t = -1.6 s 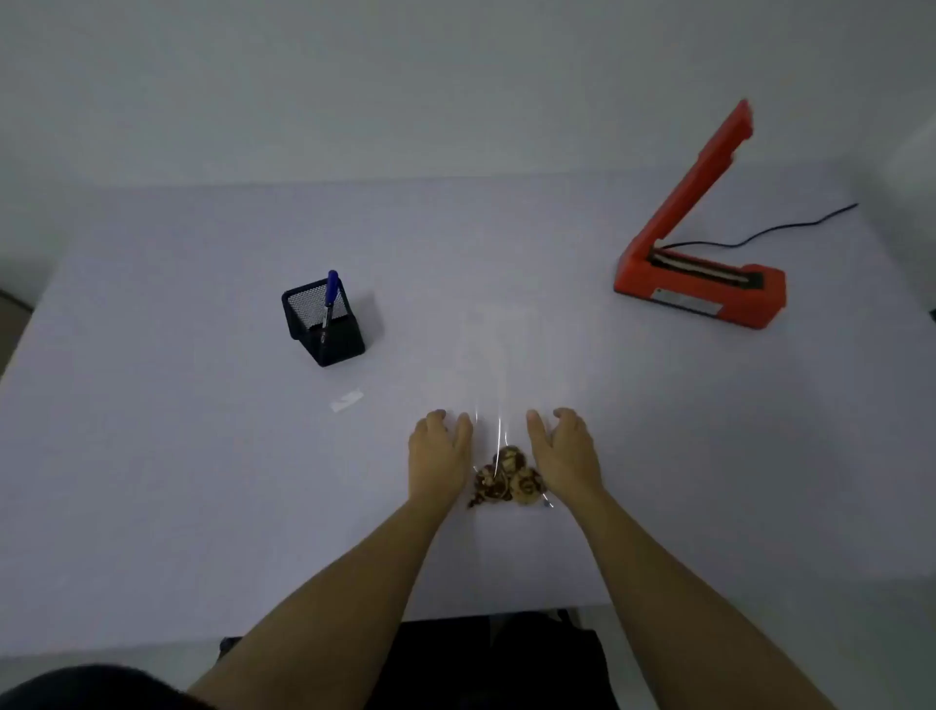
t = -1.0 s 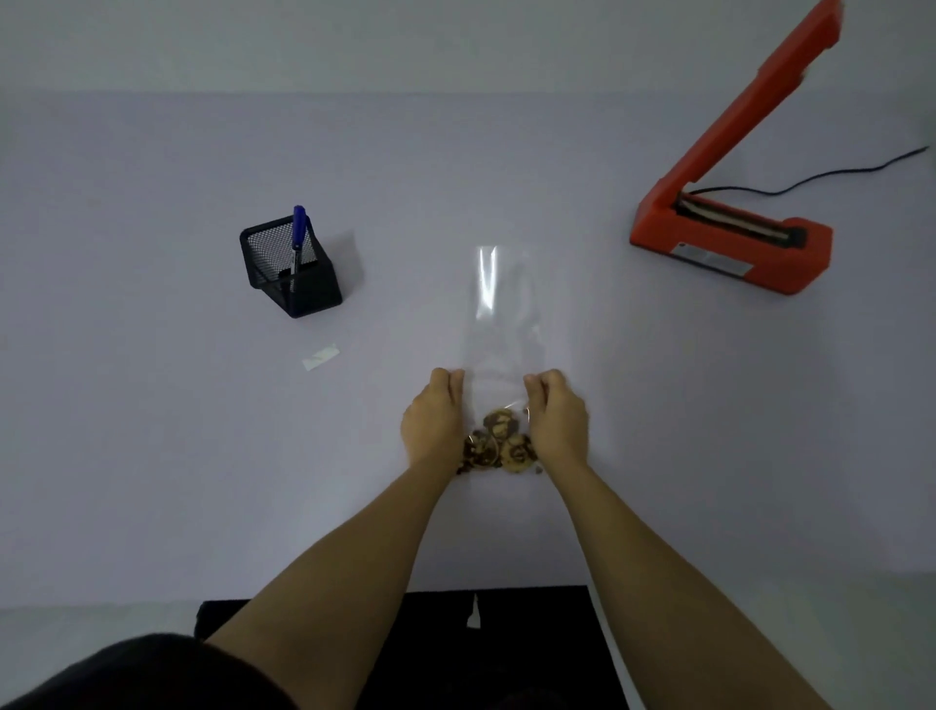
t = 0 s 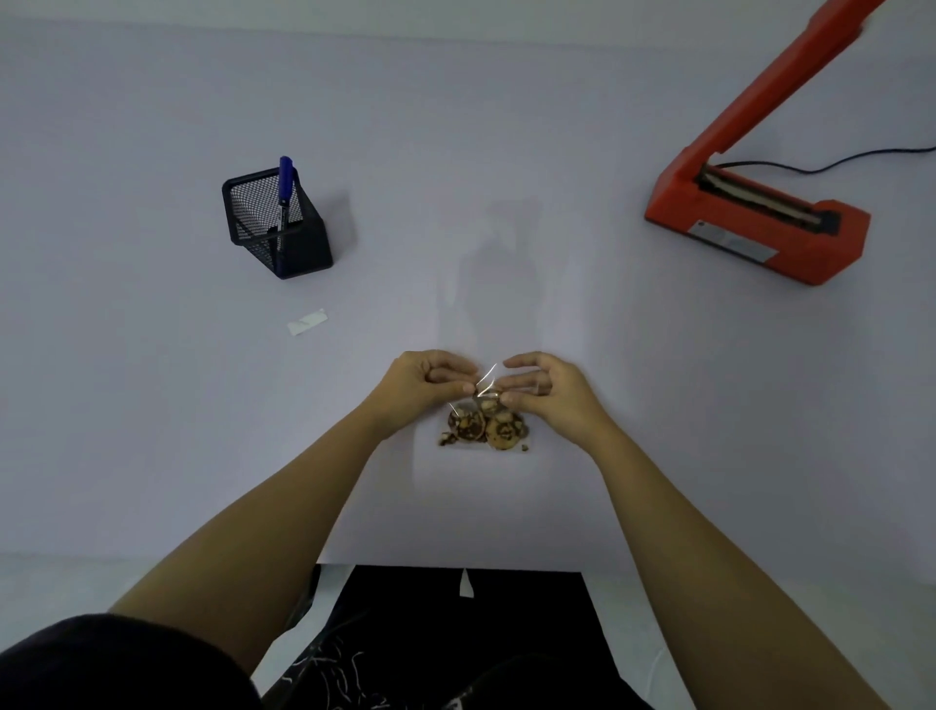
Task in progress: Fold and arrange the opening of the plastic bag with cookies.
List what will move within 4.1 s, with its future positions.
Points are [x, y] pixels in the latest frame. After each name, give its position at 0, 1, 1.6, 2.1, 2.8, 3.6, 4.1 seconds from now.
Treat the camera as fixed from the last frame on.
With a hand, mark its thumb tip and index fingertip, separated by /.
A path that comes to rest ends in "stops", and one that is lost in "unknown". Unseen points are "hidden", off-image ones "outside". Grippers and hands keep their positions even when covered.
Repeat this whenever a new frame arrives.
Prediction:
left hand: [473, 391]/[478, 372] [484, 402]/[480, 383] [477, 398]/[482, 378] [476, 392]/[480, 386] [476, 384]/[482, 382] [464, 363]/[467, 364] [461, 363]/[437, 322]
right hand: [500, 400]/[504, 369] [493, 403]/[503, 373] [497, 404]/[500, 385] [494, 402]/[499, 383] [497, 389]/[493, 382] [512, 374]/[509, 360] [522, 378]/[544, 343]

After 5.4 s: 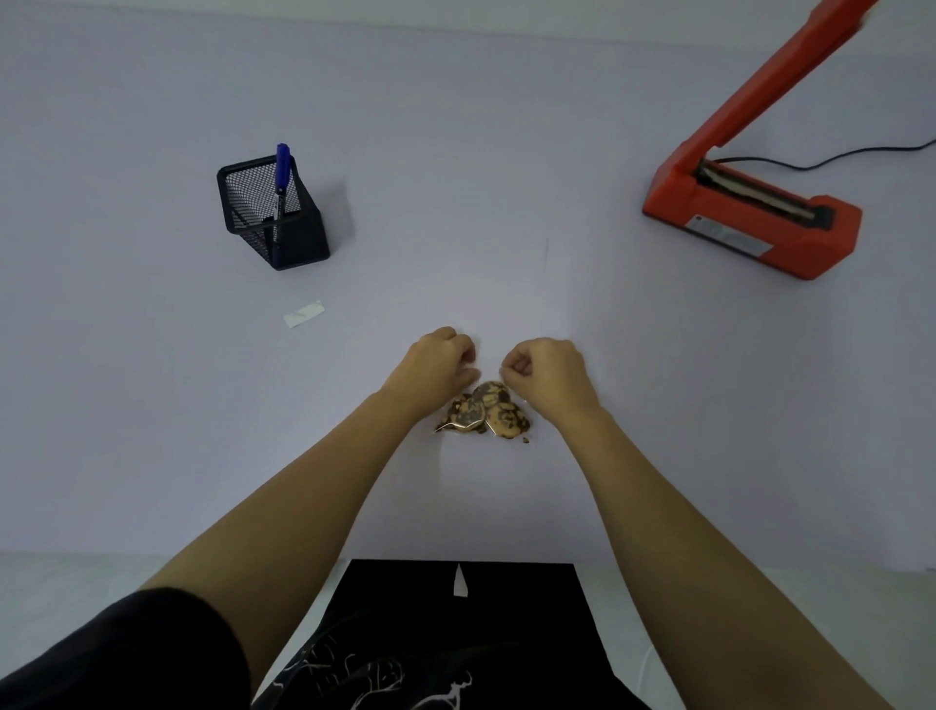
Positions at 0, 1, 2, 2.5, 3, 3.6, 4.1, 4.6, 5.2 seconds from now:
left hand: [473, 368]/[464, 357] [478, 361]/[473, 296] [475, 323]/[477, 236] [467, 337]/[467, 326] [470, 367]/[462, 363] [476, 371]/[470, 327] [473, 372]/[483, 337] [477, 375]/[483, 288] [480, 316]/[485, 269]
right hand: [506, 368]/[505, 367] [501, 367]/[517, 293] [513, 334]/[528, 243] [520, 340]/[515, 335] [508, 369]/[511, 349] [507, 368]/[513, 320] [507, 366]/[502, 343] [503, 368]/[513, 285] [503, 368]/[519, 263]

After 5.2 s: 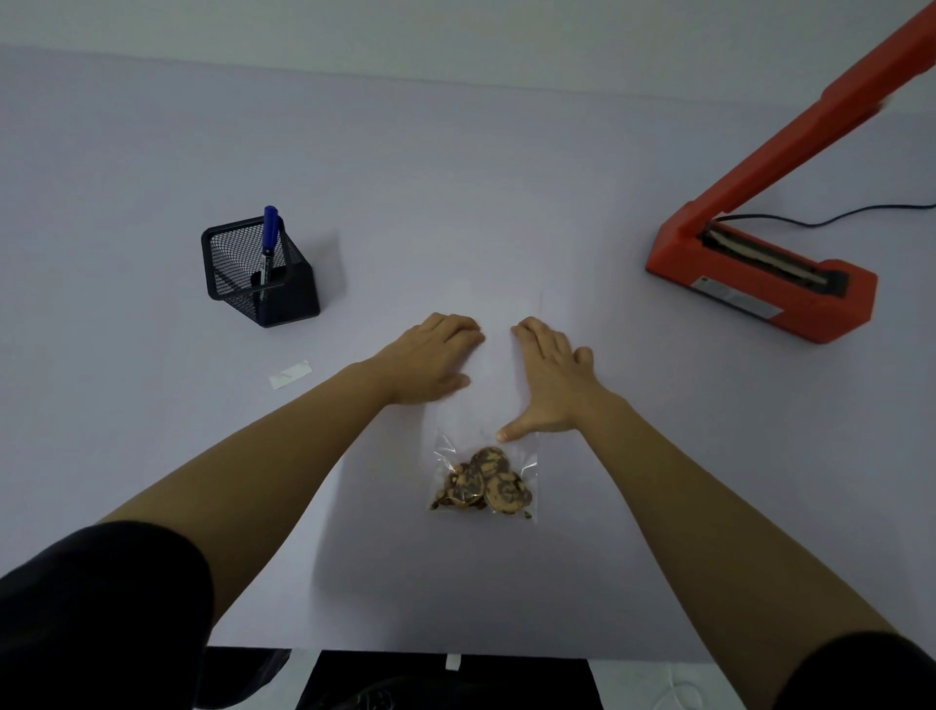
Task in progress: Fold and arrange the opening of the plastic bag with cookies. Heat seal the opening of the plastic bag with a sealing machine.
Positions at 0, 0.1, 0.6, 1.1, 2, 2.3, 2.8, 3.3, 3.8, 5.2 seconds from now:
clear plastic bag of cookies: [490, 405] [491, 408] [488, 406] [489, 398] [523, 491] [523, 491] [523, 491] [523, 491] [585, 437] [711, 436]
red heat sealer: [760, 274] [760, 274] [760, 274] [760, 274] [764, 318] [758, 350] stops
left hand: [474, 378]/[481, 327] [472, 378]/[481, 325] [471, 382]/[478, 296] [530, 307]/[529, 247] [668, 313]/[686, 250] [656, 339]/[677, 274] [493, 334]/[452, 307] [476, 363]/[444, 350] [603, 372]/[603, 384] [694, 373]/[702, 394]
right hand: [498, 436]/[516, 322] [496, 426]/[515, 323] [511, 381]/[527, 295] [616, 302]/[638, 279] [787, 398]/[864, 366] [784, 440]/[864, 408] [609, 386]/[625, 359] [528, 354]/[544, 337] [673, 412]/[666, 401] [853, 390]/[839, 424]

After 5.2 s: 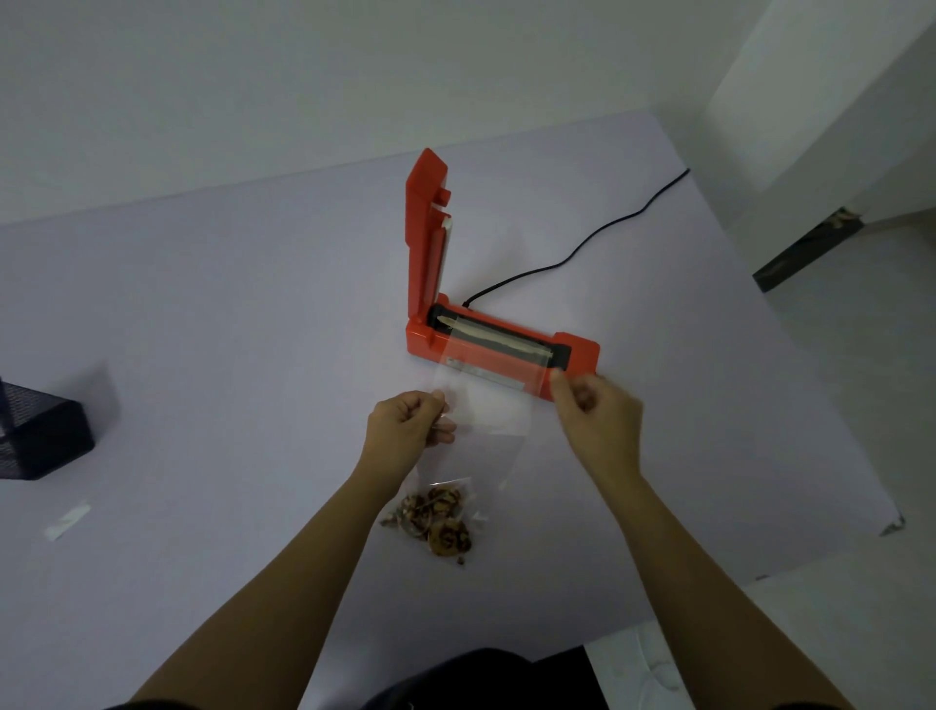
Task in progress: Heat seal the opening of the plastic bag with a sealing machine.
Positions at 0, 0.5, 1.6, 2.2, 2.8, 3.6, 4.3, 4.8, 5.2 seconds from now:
left hand: [438, 394]/[450, 411] [439, 397]/[450, 412] [437, 396]/[449, 412] [437, 395]/[449, 411] [436, 398]/[449, 412] [437, 397]/[448, 410] [437, 396]/[449, 414] [433, 392]/[443, 393] [458, 339]/[456, 352]
right hand: [555, 370]/[560, 402] [436, 204]/[409, 143] [570, 360]/[574, 318] [567, 359]/[571, 322] [568, 360]/[571, 320] [569, 359]/[570, 318] [554, 304]/[579, 237] [506, 244]/[535, 199] [546, 396]/[575, 320]

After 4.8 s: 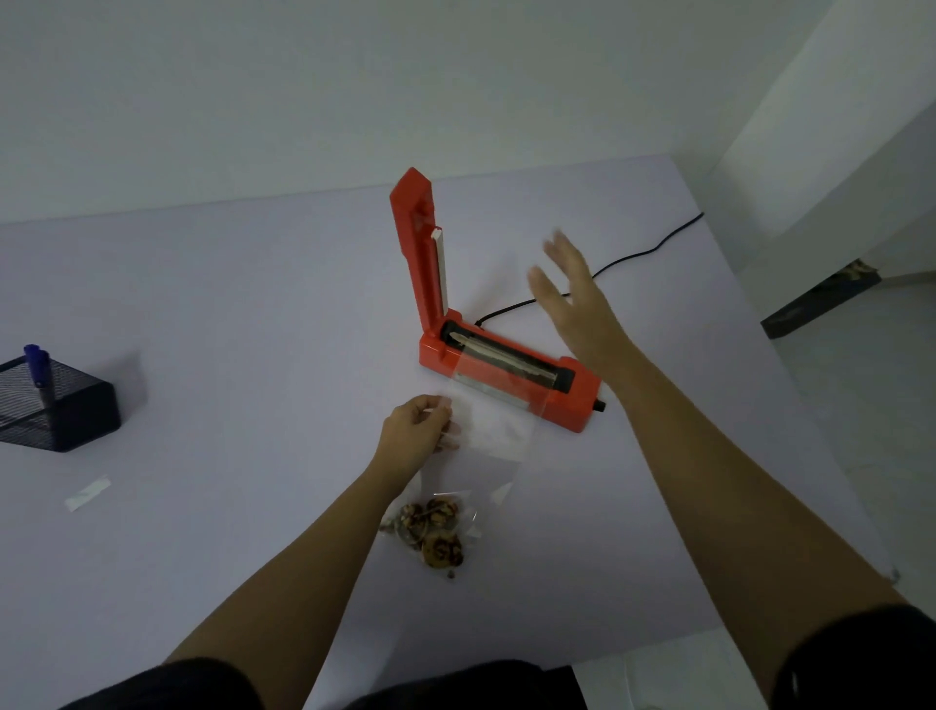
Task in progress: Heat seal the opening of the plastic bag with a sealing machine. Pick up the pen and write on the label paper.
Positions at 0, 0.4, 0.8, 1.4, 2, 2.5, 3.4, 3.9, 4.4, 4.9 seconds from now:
clear plastic bag of cookies: [467, 461] [474, 461] [487, 458] [494, 449] [398, 486] [327, 477] [290, 497] stops
red heat sealer: [507, 370] [505, 368] [503, 369] [502, 367] [522, 355] stops
blue marker pen: [44, 385] [44, 385] [44, 385] [44, 385] [44, 385] [44, 385] [24, 388] outside outside outside
small blue pen cap: hidden hidden hidden hidden hidden hidden hidden outside [2, 347] hidden
left hand: [442, 404]/[451, 406] [469, 356]/[466, 369] [481, 364]/[476, 371] [467, 361]/[464, 365] [319, 403]/[326, 408] [297, 380]/[295, 395] outside/[7, 418] outside outside outside
right hand: [521, 272]/[551, 232] [549, 417]/[583, 348] [550, 412]/[585, 346] [552, 409]/[596, 341] [412, 521]/[435, 450] [338, 513]/[387, 455] [12, 362]/[37, 344] outside outside outside

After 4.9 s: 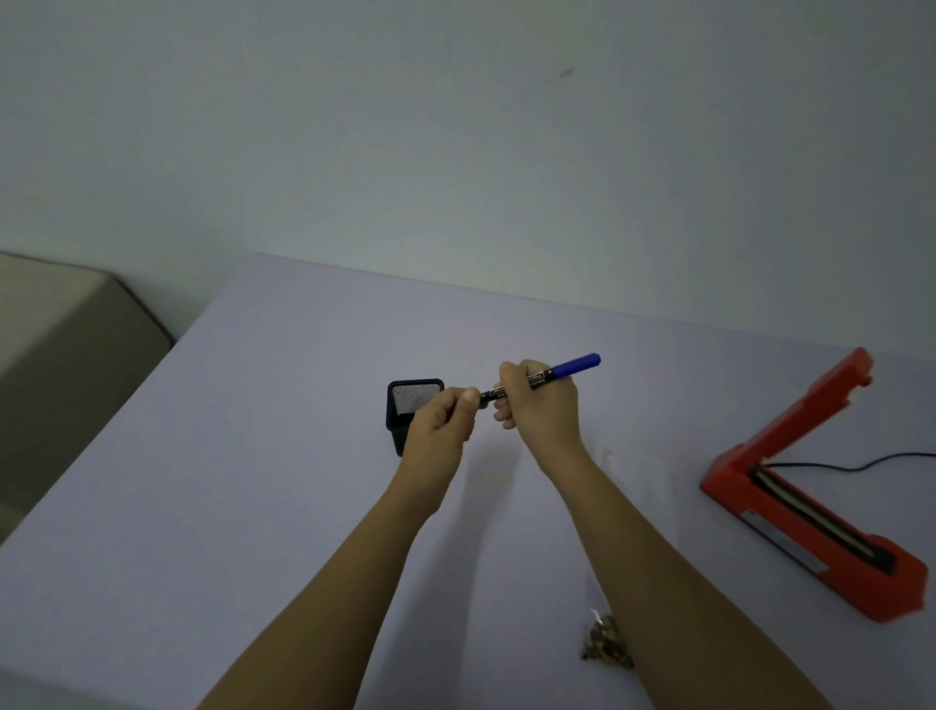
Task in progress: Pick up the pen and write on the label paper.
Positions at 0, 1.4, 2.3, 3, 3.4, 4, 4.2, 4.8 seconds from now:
blue marker pen: [532, 382] [508, 488] [488, 510] [482, 518] [489, 517] [481, 512] stops
small white label paper: [415, 498] [415, 498] [438, 508] stops
left hand: [470, 388]/[489, 411] [388, 519]/[384, 513] [433, 514]/[431, 499] [429, 516]/[427, 507] [433, 507]/[425, 485] [425, 510]/[424, 508] stops
right hand: [505, 369]/[498, 392] [462, 465]/[468, 493] [453, 479]/[455, 504] [449, 481]/[453, 506] [455, 481]/[455, 504] [445, 483]/[450, 506] stops

